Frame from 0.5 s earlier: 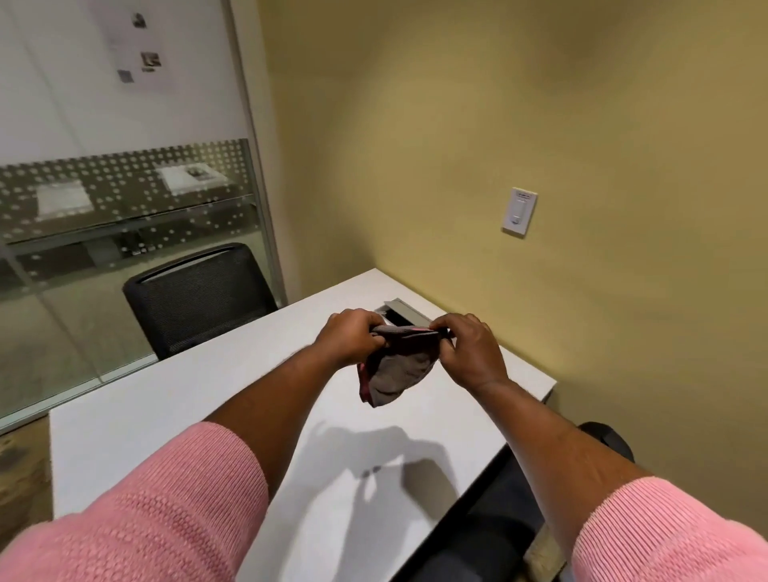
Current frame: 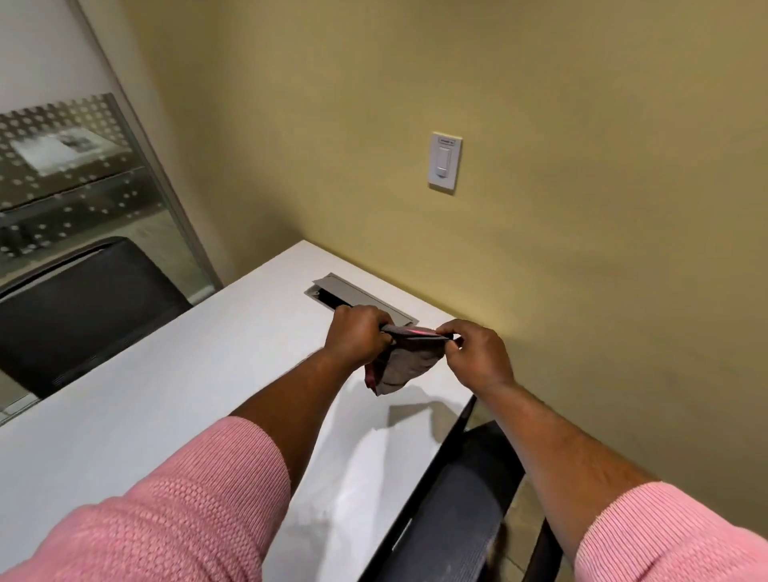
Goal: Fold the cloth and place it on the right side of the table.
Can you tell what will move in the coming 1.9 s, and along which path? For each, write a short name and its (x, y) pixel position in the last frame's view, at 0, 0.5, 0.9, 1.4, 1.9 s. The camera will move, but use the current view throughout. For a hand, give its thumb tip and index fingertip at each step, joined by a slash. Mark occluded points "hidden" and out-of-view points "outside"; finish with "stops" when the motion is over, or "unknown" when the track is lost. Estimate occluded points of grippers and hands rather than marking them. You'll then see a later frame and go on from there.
gray cloth with pink trim: (406, 355) (427, 355) (427, 371) (429, 377) (425, 381)
left hand: (390, 335)/(390, 329) (410, 338)/(416, 336) (408, 379)/(410, 374) (412, 363)/(409, 360) (421, 395)/(418, 374)
right hand: (452, 346)/(435, 333) (456, 353)/(450, 343) (451, 394)/(445, 383) (456, 376)/(456, 368) (428, 396)/(434, 378)

